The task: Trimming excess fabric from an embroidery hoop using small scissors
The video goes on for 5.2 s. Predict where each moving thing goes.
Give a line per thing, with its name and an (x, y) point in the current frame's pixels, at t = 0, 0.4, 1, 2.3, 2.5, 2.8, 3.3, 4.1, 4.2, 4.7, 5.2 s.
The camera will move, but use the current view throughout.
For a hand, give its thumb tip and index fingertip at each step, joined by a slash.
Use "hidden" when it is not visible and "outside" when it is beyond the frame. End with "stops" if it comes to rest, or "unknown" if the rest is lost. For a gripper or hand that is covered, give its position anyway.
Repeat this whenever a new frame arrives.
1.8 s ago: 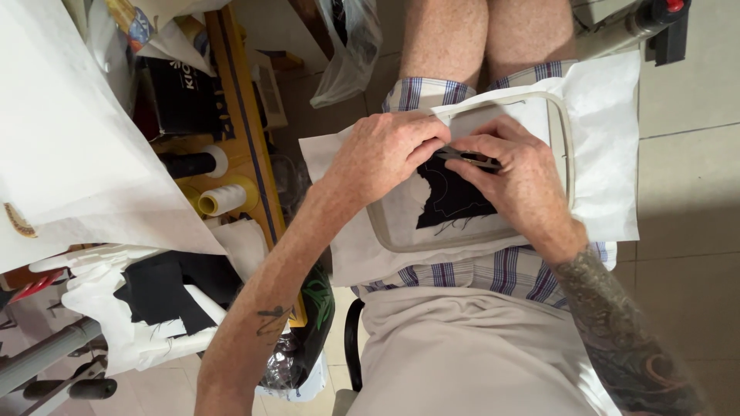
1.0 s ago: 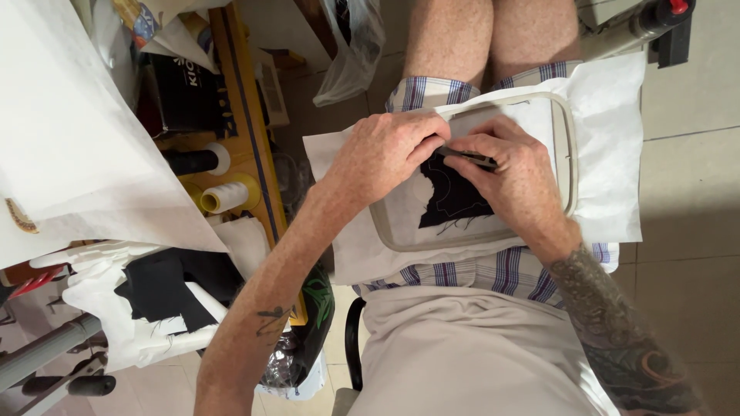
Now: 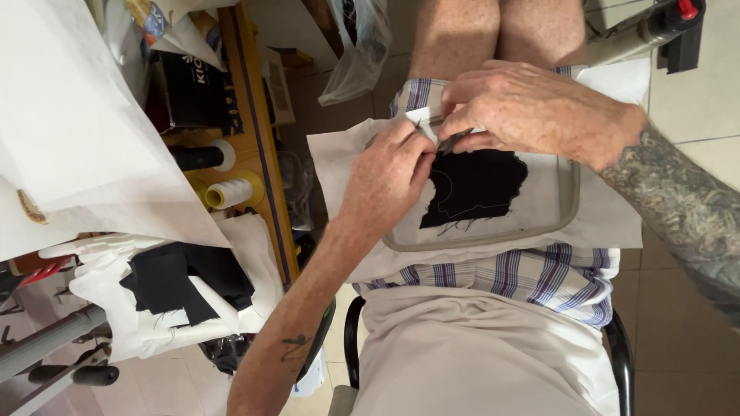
embroidery hoop with white backing and black fabric: (474, 179) (473, 178) (477, 174) (506, 146) (509, 146) (508, 145) (504, 144) stops
small metal thread scissors: (458, 138) (453, 138) (561, 113) (570, 114) (569, 113) (559, 111) (574, 118) (539, 130) (538, 131) (533, 136) (531, 132)
left hand: (430, 154)/(425, 158) (430, 156)/(424, 156) (428, 160)/(425, 158) (517, 107)/(514, 97) (514, 110)/(509, 100) (515, 106)/(510, 104) (511, 104)/(506, 102) stops
right hand: (456, 157)/(442, 144) (446, 156)/(436, 149) (542, 136)/(529, 106) (552, 130)/(554, 97) (546, 130)/(548, 95) (539, 126)/(538, 98) (546, 128)/(558, 104) (514, 133)/(530, 110) (515, 130)/(530, 111) (511, 133)/(531, 115) (509, 125)/(522, 114)

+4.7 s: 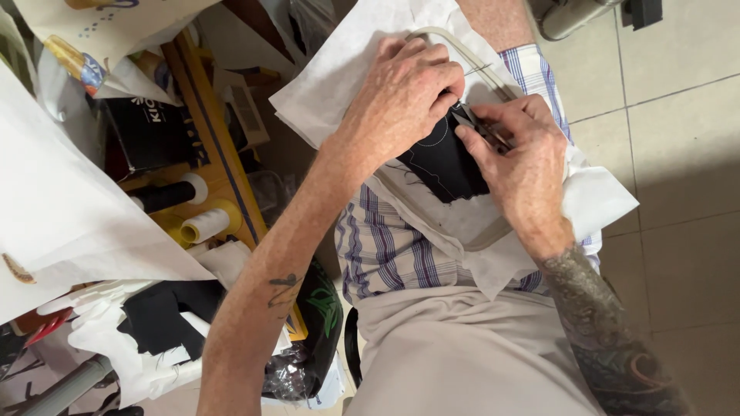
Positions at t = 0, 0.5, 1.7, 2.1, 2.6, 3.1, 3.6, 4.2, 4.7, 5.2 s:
small metal thread scissors: (482, 128) (479, 124) (479, 122) (498, 100) (486, 87) (477, 89) (476, 94) (479, 95) (477, 96) (504, 82)
left hand: (456, 97)/(449, 96) (454, 96)/(449, 98) (453, 96)/(447, 93) (442, 103)/(451, 95) (440, 104)/(438, 100) (442, 104)/(439, 99) (442, 103)/(438, 101) (443, 105)/(439, 101) (438, 109)/(435, 102) (432, 111)/(427, 107)
right hand: (459, 129)/(477, 107) (456, 121)/(467, 107) (459, 126)/(471, 105) (483, 128)/(471, 91) (476, 109)/(459, 87) (470, 110)/(453, 93) (471, 116)/(451, 92) (463, 115)/(453, 95) (469, 116)/(452, 93) (492, 114)/(479, 82)

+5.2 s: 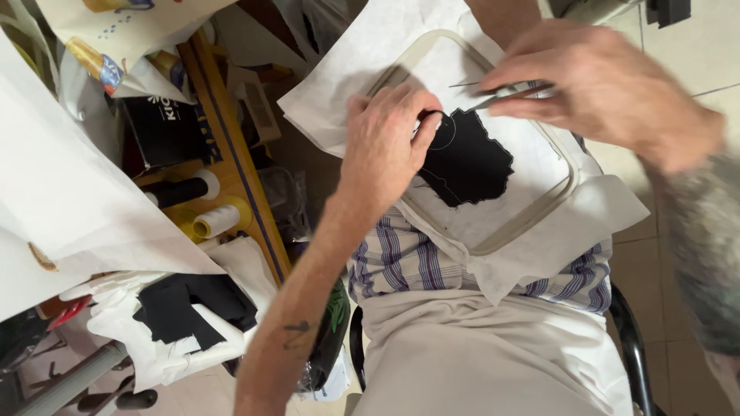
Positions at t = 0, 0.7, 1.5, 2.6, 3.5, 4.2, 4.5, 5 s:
embroidery hoop with white backing and black fabric: (465, 144) (443, 157) (442, 152) stops
small metal thread scissors: (511, 92) (529, 238) (515, 136) (510, 112) (487, 117) (499, 115) (489, 121) (487, 125)
left hand: (438, 119)/(433, 115) (450, 118)/(447, 108) (447, 133)/(442, 133) (464, 140)/(452, 124) (451, 129)/(447, 128) stops
right hand: (498, 124)/(486, 92) (511, 249)/(499, 227) (510, 158)/(493, 127) (504, 134)/(482, 109) (483, 139)/(464, 122) (489, 140)/(470, 115) (481, 140)/(464, 123) (475, 140)/(462, 125)

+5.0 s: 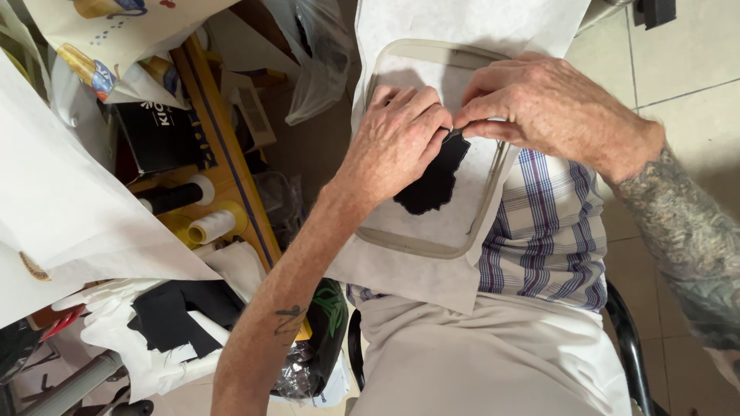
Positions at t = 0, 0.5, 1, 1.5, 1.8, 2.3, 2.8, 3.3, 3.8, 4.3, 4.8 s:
embroidery hoop with white backing and black fabric: (434, 149) (434, 149) (437, 148) (435, 147) (433, 147) (437, 134) (456, 117) stops
small metal thread scissors: (479, 124) (477, 130) (484, 135) (477, 133) (491, 137) (521, 54) (520, 80) (509, 93) (496, 92) (491, 94) (489, 100)
left hand: (441, 127)/(437, 129) (440, 126)/(438, 128) (442, 126)/(440, 128) (443, 124)/(440, 128) (443, 127)/(439, 131) (441, 120)/(437, 118) (445, 103)/(460, 89) (456, 106)/(455, 95) stops
right hand: (467, 138)/(455, 124) (469, 148)/(452, 125) (469, 152)/(458, 127) (465, 149)/(456, 130) (477, 155)/(471, 129) (501, 72)/(506, 50) (517, 102)/(501, 56) (498, 113)/(483, 79) (485, 110)/(475, 91) (486, 111)/(475, 92) (487, 115)/(482, 88)

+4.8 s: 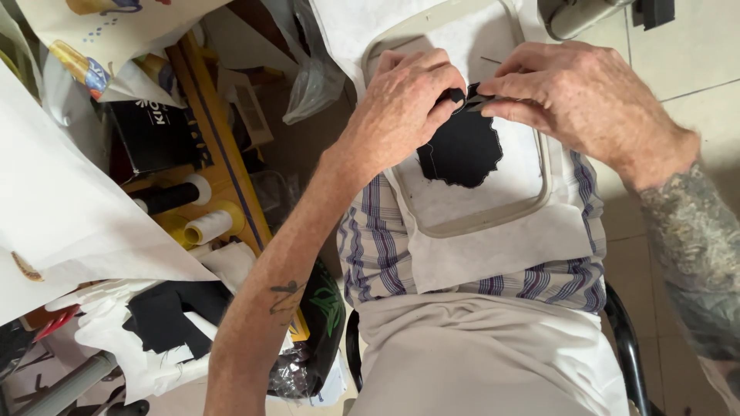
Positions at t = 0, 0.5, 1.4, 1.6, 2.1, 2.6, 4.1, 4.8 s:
small metal thread scissors: (491, 99) (484, 102) (482, 109) (480, 108) (478, 112) (482, 118) (467, 130) (467, 137)
left hand: (460, 101)/(458, 95) (461, 104)/(457, 94) (456, 105)/(456, 100) (456, 105)/(458, 99) (454, 101)/(455, 98) (453, 100)/(454, 95) (442, 96)/(442, 93) (440, 93)/(442, 89)
right hand: (489, 114)/(484, 87) (481, 115)/(480, 86) (476, 122)/(473, 95) (474, 122)/(472, 97) (472, 125)/(469, 96) (470, 134)/(474, 103) (449, 132)/(457, 108) (447, 139)/(460, 117)

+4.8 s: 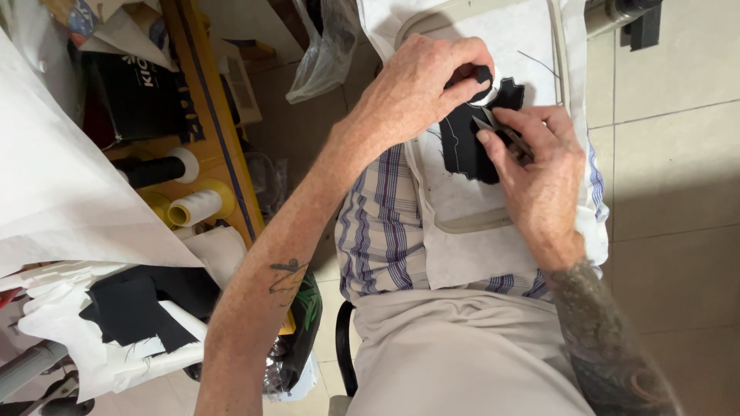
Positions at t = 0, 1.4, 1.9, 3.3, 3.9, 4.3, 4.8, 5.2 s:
embroidery hoop with white backing and black fabric: (484, 111) (485, 109) (514, 122) (524, 126) (526, 124) (525, 126) (525, 126) (505, 127)
small metal thread scissors: (502, 131) (593, 121) (601, 78) (514, 148) (519, 151) (505, 154) (508, 156) (518, 136)
left hand: (483, 82)/(486, 78) (473, 83)/(479, 75) (469, 127)/(478, 108) (484, 131)/(481, 126) (485, 135)/(487, 131) (484, 127)/(485, 131) (481, 128)/(481, 128) (454, 156)/(466, 131)
right hand: (481, 131)/(496, 110) (560, 109)/(588, 83) (564, 95)/(555, 46) (497, 158)/(498, 131) (505, 166)/(508, 135) (488, 158)/(491, 134) (492, 166)/(495, 141) (518, 158)/(498, 126)

